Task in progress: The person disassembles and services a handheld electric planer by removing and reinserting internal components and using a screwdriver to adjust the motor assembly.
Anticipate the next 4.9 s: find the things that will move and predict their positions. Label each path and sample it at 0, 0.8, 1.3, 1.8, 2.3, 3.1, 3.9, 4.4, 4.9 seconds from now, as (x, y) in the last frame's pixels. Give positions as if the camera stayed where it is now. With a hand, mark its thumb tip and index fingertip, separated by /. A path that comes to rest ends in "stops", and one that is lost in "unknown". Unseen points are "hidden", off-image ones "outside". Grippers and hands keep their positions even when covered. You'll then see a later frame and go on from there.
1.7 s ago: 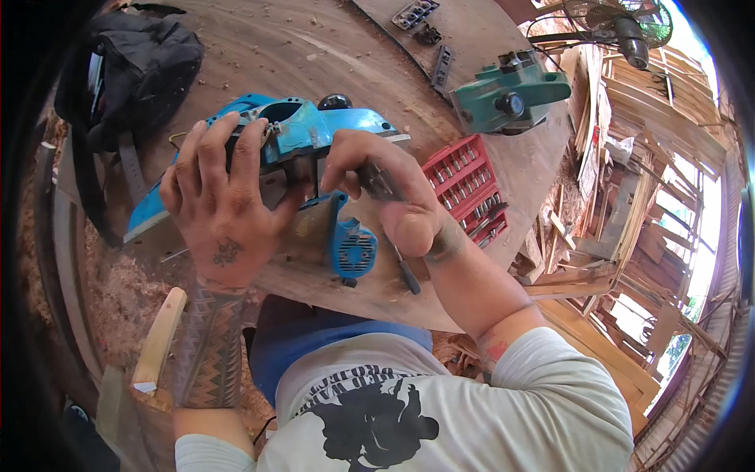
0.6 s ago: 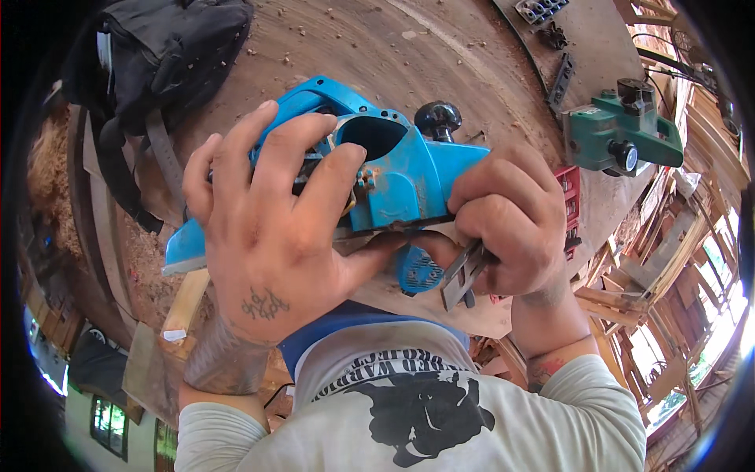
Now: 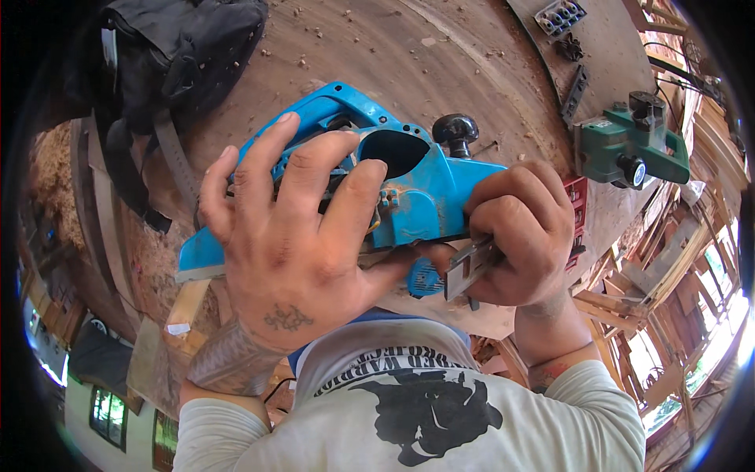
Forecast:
blue electric planer: (356, 186) (365, 177) (341, 190) (356, 196) (368, 202) (342, 209) (341, 200) (296, 183) (323, 159)
flat metal blade plate: (470, 268) (486, 259) (483, 238) (461, 167) (442, 157) (466, 152) (458, 158) (443, 145) (469, 115)
left hand: (391, 247)/(372, 171) (388, 250)/(378, 172) (387, 234)/(375, 172) (410, 215)/(407, 128) (396, 205)/(398, 155) (403, 215)/(409, 161) (401, 221)/(429, 166) (270, 197)/(268, 145) (428, 169)/(420, 106)
right hand: (419, 259)/(483, 226) (427, 243)/(496, 221) (427, 249)/(493, 207) (427, 214)/(483, 171) (418, 203)/(469, 157) (435, 207)/(477, 157) (430, 207)/(475, 158) (425, 188)/(457, 139) (460, 149)/(494, 111)

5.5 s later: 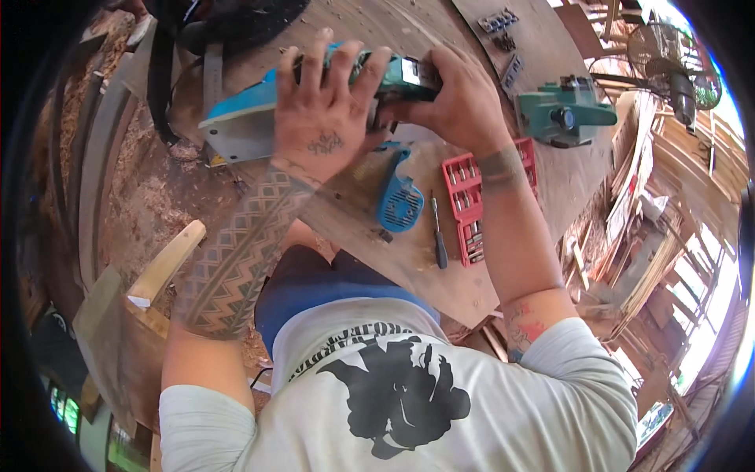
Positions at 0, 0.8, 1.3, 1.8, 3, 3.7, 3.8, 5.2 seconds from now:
blue electric planer: (324, 97) (314, 109) (314, 104) (328, 108) (330, 105) (311, 103) (306, 107) (347, 126)
flat metal blade plate: (415, 73) (422, 84) (417, 83) (440, 74) (440, 73) (406, 80) (404, 80) (430, 106)
left hand: (391, 118)/(392, 58) (384, 113)/(377, 73) (387, 122)/(382, 58) (376, 83)/(384, 49) (383, 89)/(384, 53) (377, 128)/(375, 59) (373, 132)/(375, 56) (338, 151)/(307, 100)
right hand: (395, 111)/(431, 74) (421, 108)/(431, 81) (412, 117)/(429, 81) (421, 113)/(437, 81) (420, 113)/(441, 82) (397, 114)/(414, 81) (394, 115)/(412, 82) (420, 120)/(430, 111)

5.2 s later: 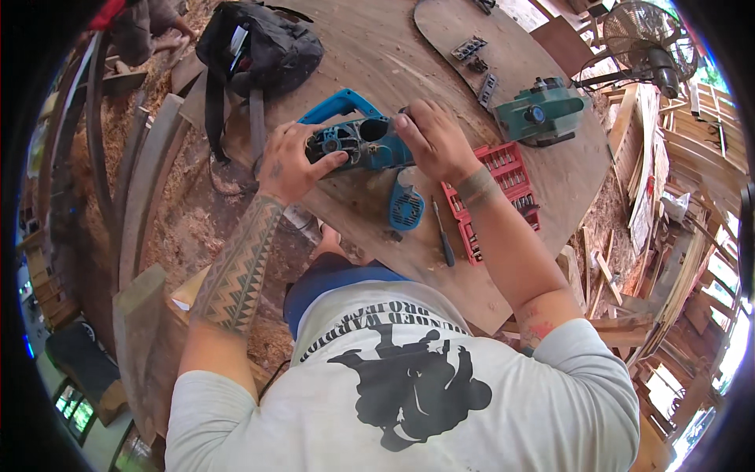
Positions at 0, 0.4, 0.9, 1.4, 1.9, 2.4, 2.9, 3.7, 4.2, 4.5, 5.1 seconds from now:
flat metal blade plate: (402, 116) (369, 122) (363, 122) (364, 122) (365, 122) (367, 125) (372, 123) (370, 126) stops
left hand: (344, 159)/(321, 127) (345, 153)/(322, 122) (344, 150)/(342, 130) (349, 154)/(347, 132) (350, 151)/(351, 130) (353, 150)/(354, 130) (352, 152)/(359, 129) (352, 150)/(352, 124) (353, 153)/(355, 130) stops
right hand: (393, 125)/(406, 121) (361, 129)/(382, 120) (363, 132)/(381, 125) (370, 128)/(387, 120) (366, 131)/(383, 126) (374, 142)/(384, 130) (379, 137)/(388, 129) (372, 145)/(387, 138) (373, 143)/(387, 137) (372, 142)/(386, 142) (371, 144)/(384, 144)

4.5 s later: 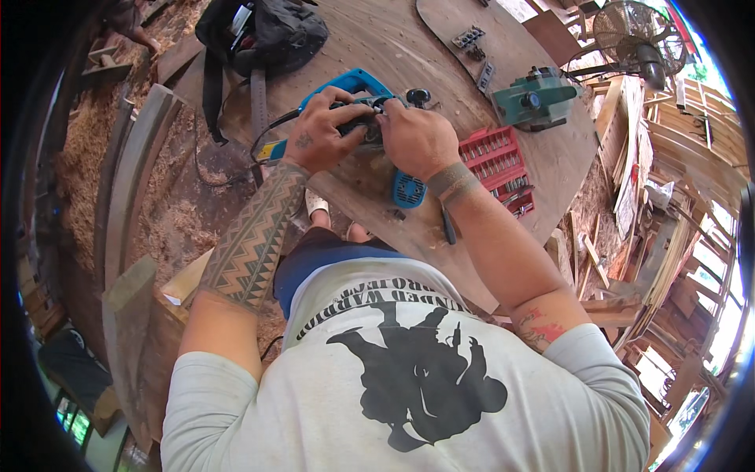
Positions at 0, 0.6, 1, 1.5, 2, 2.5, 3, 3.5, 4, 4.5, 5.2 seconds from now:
blue electric planer: (354, 116) (354, 115) (354, 116) (367, 124) (362, 129) (366, 115) stops
flat metal blade plate: (377, 105) (378, 106) (397, 102) (447, 128) (441, 139) (435, 118) (448, 143) stops
left hand: (360, 132)/(367, 109) (359, 131)/(365, 110) (355, 133)/(336, 100) (349, 124)/(360, 93) (338, 119)/(377, 108) (340, 117)/(376, 84) (341, 113)/(368, 83) (338, 112)/(366, 82) (337, 112)/(367, 82) (341, 114)/(369, 82) (342, 120)/(377, 87)
right hand: (382, 119)/(395, 120) (381, 121)/(393, 122) (406, 107)/(415, 107) (455, 130)/(459, 128) (450, 145)/(459, 136) (434, 117)/(434, 114) (384, 133)/(389, 129) (367, 125)/(373, 121) (367, 128)/(377, 118) (373, 121)/(381, 113) (372, 121)/(377, 127)

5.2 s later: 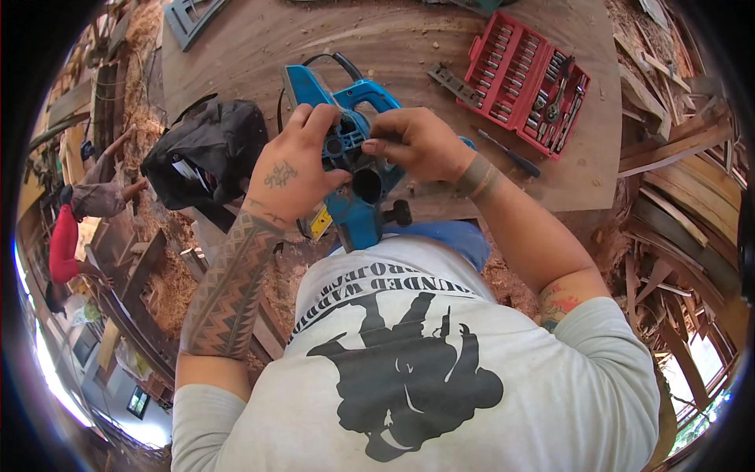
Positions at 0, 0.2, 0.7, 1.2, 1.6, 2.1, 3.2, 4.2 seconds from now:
flat metal blade plate: (455, 85) (455, 85) (455, 85) (455, 85) (455, 85) (455, 85) (455, 85) (439, 76)
left hand: (340, 173)/(334, 120) (342, 173)/(337, 120) (347, 171)/(338, 117) (350, 169)/(340, 116) (354, 170)/(343, 115) (353, 170)/(343, 116) (351, 171)/(340, 130) (336, 153)/(343, 129)
right hand: (365, 150)/(375, 145) (365, 150)/(375, 145) (376, 154)/(383, 143) (359, 158)/(351, 143) (371, 160)/(354, 151) (371, 160)/(357, 152) (360, 164)/(353, 131) (452, 88)/(454, 67)

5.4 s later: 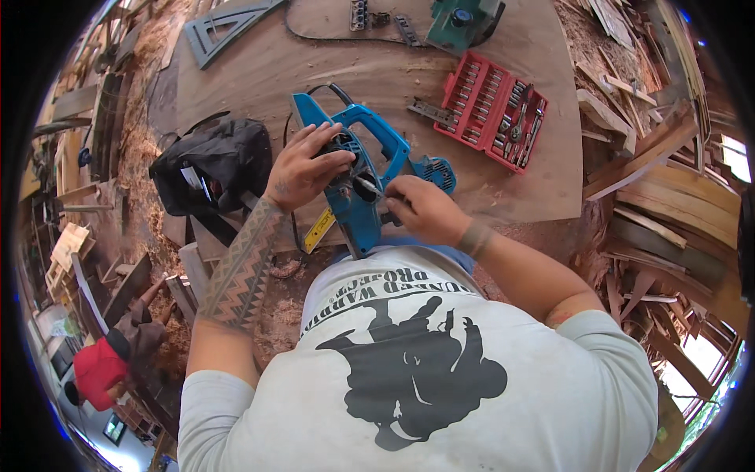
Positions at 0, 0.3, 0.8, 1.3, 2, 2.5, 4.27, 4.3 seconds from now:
right hand: (390, 205)/(391, 198) (382, 201)/(385, 197) (375, 202)/(376, 207) (377, 200)/(380, 206) (382, 204)/(391, 200) (379, 192)/(397, 200) (376, 194)/(391, 203) (376, 194)/(392, 203)

